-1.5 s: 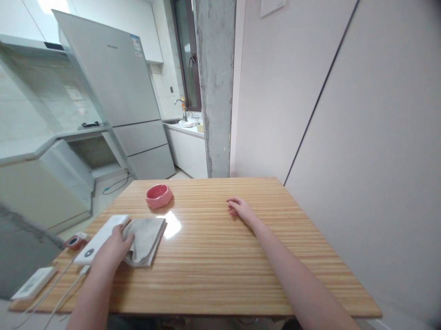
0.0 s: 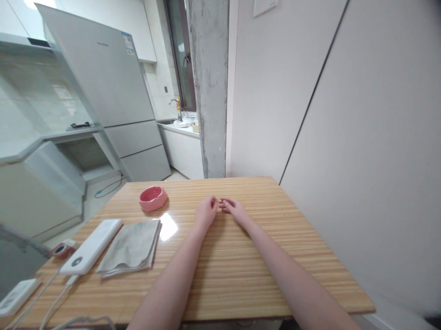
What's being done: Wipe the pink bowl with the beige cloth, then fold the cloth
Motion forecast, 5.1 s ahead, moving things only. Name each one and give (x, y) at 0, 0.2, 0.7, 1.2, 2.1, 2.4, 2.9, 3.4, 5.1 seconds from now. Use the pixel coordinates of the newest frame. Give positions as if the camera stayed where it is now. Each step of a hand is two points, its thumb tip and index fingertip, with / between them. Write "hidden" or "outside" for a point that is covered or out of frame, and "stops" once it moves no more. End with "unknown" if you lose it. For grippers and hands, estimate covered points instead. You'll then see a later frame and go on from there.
pink bowl: (153, 198) (153, 198) (182, 191) (218, 198) (218, 198) (218, 198) (218, 198) (217, 200) (215, 195)
beige cloth: (132, 246) (132, 246) (132, 246) (132, 246) (137, 247) (170, 247) (224, 218) (235, 186) (222, 208)
left hand: (211, 200)/(211, 199) (171, 192)/(160, 187) (188, 195)/(187, 196) (221, 207)/(218, 209) (143, 226)/(148, 218) (177, 223)/(178, 227) (218, 194)/(220, 197) (208, 197)/(207, 194) (214, 200)/(207, 188)
right hand: (222, 203)/(220, 200) (228, 196)/(224, 199) (230, 194)/(227, 198) (225, 199)/(226, 191) (231, 194)/(225, 192) (231, 195)/(226, 192) (227, 212)/(221, 207) (233, 199)/(231, 187) (218, 211)/(213, 208)

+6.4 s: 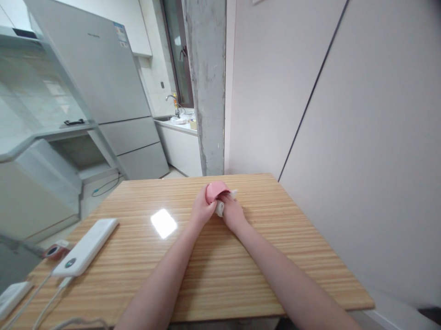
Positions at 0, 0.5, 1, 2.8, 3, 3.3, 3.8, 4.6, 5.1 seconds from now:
pink bowl: (217, 192) (213, 192) (213, 191) (213, 192) (212, 193) (208, 192) (210, 192) (211, 190) (212, 190)
left hand: (214, 199)/(213, 186) (213, 195)/(207, 187) (214, 194)/(203, 187) (213, 195)/(204, 184) (212, 195)/(206, 184) (208, 194)/(201, 183) (211, 193)/(197, 182) (213, 194)/(201, 187) (213, 192)/(204, 187)

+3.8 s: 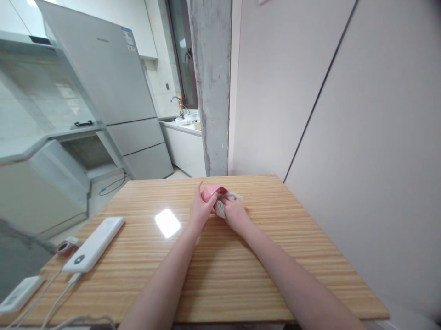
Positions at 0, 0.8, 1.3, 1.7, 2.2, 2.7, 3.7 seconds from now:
beige cloth: (223, 206) (227, 203) (227, 203) (230, 202) (228, 203) (231, 200) (235, 196)
left hand: (216, 193)/(202, 182) (218, 194)/(206, 187) (217, 193)/(209, 187) (223, 196)/(207, 182) (221, 195)/(207, 182) (216, 193)/(207, 185) (217, 193)/(208, 188)

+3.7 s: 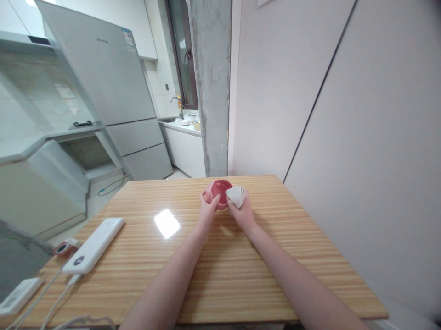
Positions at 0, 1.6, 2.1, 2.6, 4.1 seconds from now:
left hand: (217, 194)/(208, 189) (208, 191)/(210, 190) (213, 193)/(212, 191) (215, 190)/(217, 189) (219, 194)/(215, 193)
right hand: (229, 201)/(232, 192) (227, 205)/(227, 200) (228, 205)/(228, 201) (230, 204)/(230, 198) (231, 203)/(231, 199)

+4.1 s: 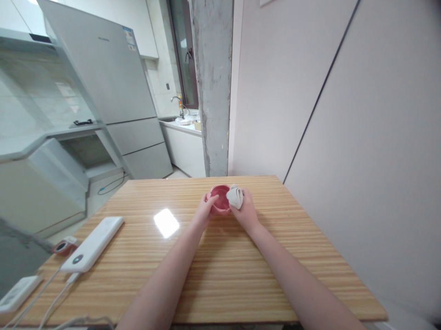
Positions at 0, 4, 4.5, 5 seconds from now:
left hand: (218, 194)/(214, 192) (214, 191)/(213, 190) (212, 190)/(211, 188) (210, 189)/(208, 189)
right hand: (230, 203)/(231, 199) (230, 193)/(226, 194) (228, 195)/(224, 196) unknown

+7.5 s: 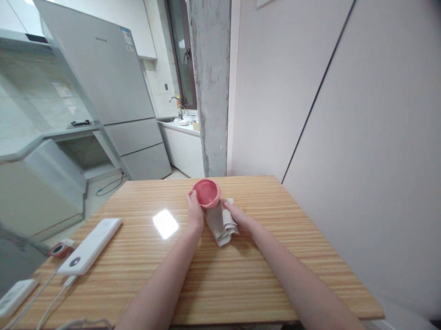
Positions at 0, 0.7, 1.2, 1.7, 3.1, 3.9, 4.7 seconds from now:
pink bowl: (207, 193) (228, 189) (273, 186) (277, 189) stops
beige cloth: hidden (225, 227) (223, 225) (222, 225) (223, 203) stops
left hand: (195, 191)/(196, 191) (212, 192)/(213, 187) (237, 240)/(231, 230) (227, 238)/(230, 231) (196, 201)/(194, 193) (195, 199)/(196, 201) (196, 201)/(196, 193)

